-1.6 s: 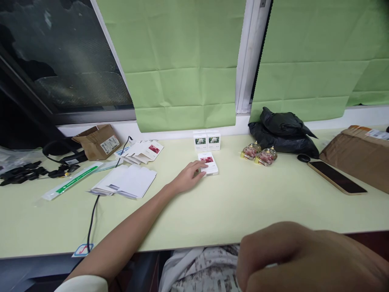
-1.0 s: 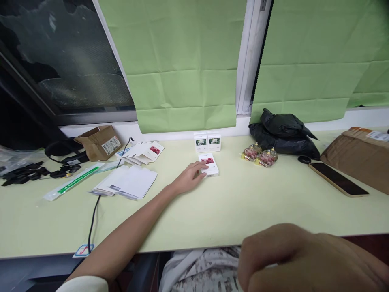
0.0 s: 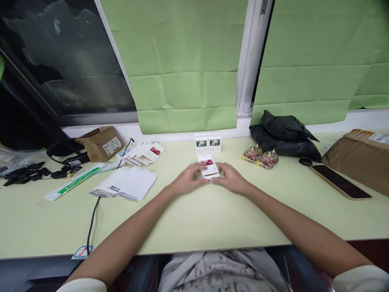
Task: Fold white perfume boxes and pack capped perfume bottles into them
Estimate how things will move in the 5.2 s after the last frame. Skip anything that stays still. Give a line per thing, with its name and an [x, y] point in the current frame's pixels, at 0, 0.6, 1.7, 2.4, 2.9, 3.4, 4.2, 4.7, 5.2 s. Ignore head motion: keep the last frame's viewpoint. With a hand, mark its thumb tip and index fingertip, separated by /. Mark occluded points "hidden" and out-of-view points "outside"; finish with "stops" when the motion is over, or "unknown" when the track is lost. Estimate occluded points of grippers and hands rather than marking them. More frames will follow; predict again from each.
left hand: [208, 180]/[209, 168] [207, 177]/[210, 169] [205, 175]/[209, 170] [204, 170]/[200, 160] [205, 170]/[199, 159] [207, 176]/[196, 151] [205, 170]/[200, 156] [204, 171]/[196, 162] [204, 168]/[197, 164]
right hand: [212, 179]/[214, 164] [215, 178]/[210, 177] [214, 173]/[211, 172] [214, 171]/[215, 163] [216, 170]/[213, 164] [216, 172]/[213, 164] [216, 173]/[217, 153] [217, 170]/[216, 157] [220, 167]/[215, 158]

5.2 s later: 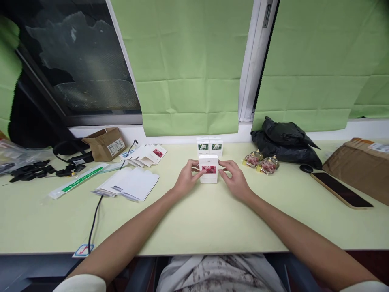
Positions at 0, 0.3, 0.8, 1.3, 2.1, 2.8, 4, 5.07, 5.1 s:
white perfume box with red flower picture: [208, 170] [209, 169] [209, 169] [212, 170] [227, 162] stops
white perfume box with red flower picture: [156, 154] [156, 154] [156, 154] [156, 154] [156, 154] [157, 153] [160, 152] [185, 159] [185, 159]
left hand: [205, 171]/[199, 166] [204, 170]/[200, 166] [210, 177]/[201, 164] [215, 184]/[205, 174] [199, 169]/[196, 165] [162, 164]/[156, 157] [164, 154]/[160, 153] [185, 160]/[187, 159] [184, 161]/[187, 158]
right hand: [221, 170]/[217, 162] [220, 171]/[217, 160] [218, 172]/[221, 157] [213, 179]/[217, 164] [227, 165]/[228, 161] [228, 166]/[229, 158] [228, 162]/[241, 158] [229, 163]/[236, 159] [229, 163]/[236, 159]

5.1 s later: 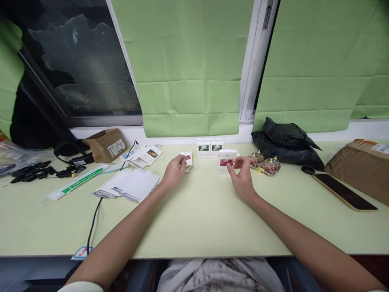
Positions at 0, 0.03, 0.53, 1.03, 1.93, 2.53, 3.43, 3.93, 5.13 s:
white perfume box with red flower picture: [185, 161] [186, 161] [187, 163] [188, 167] [207, 174] [207, 175] [207, 175] [208, 176] [204, 173]
left hand: [185, 162]/[188, 160] [184, 162]/[188, 159] [183, 168]/[189, 162] [191, 170]/[182, 161] [205, 183]/[206, 171] [203, 190]/[207, 172] [200, 184]/[212, 174] [202, 185]/[213, 175] [202, 178]/[206, 174]
right hand: [230, 165]/[236, 161] [230, 165]/[236, 161] [221, 174]/[219, 172] [216, 180]/[213, 180] [214, 182]/[212, 175] [214, 185]/[211, 174] [212, 186]/[210, 175] [216, 185]/[211, 173] [214, 187]/[209, 186]

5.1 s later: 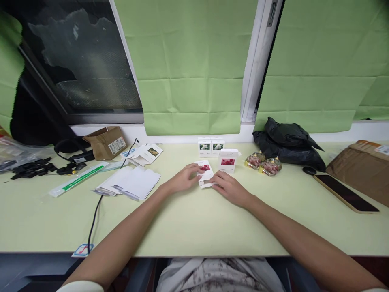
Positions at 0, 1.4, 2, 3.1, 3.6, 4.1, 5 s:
left hand: [203, 176]/[207, 173] [207, 186]/[208, 171] [206, 186]/[208, 173] [203, 183]/[198, 162] [204, 185]/[201, 160] [209, 188]/[204, 157] [209, 177]/[198, 161]
right hand: [214, 186]/[210, 185] [215, 180]/[210, 176] [214, 179]/[210, 178] [214, 180]/[209, 178] [214, 177]/[215, 170] [215, 177]/[214, 163] [217, 175]/[220, 168]

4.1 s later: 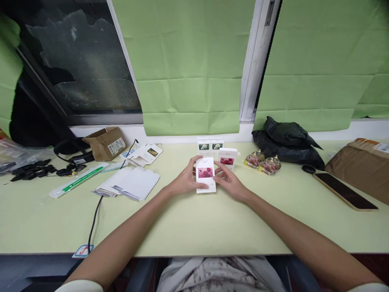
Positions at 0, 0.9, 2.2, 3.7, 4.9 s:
left hand: [209, 187]/[203, 157] [209, 176]/[197, 161] [196, 167]/[203, 167] [206, 176]/[209, 175] [203, 176]/[199, 171]
right hand: [214, 177]/[213, 163] [216, 175]/[219, 167] [221, 172]/[216, 171] [218, 174]/[216, 174] [223, 169]/[222, 164]

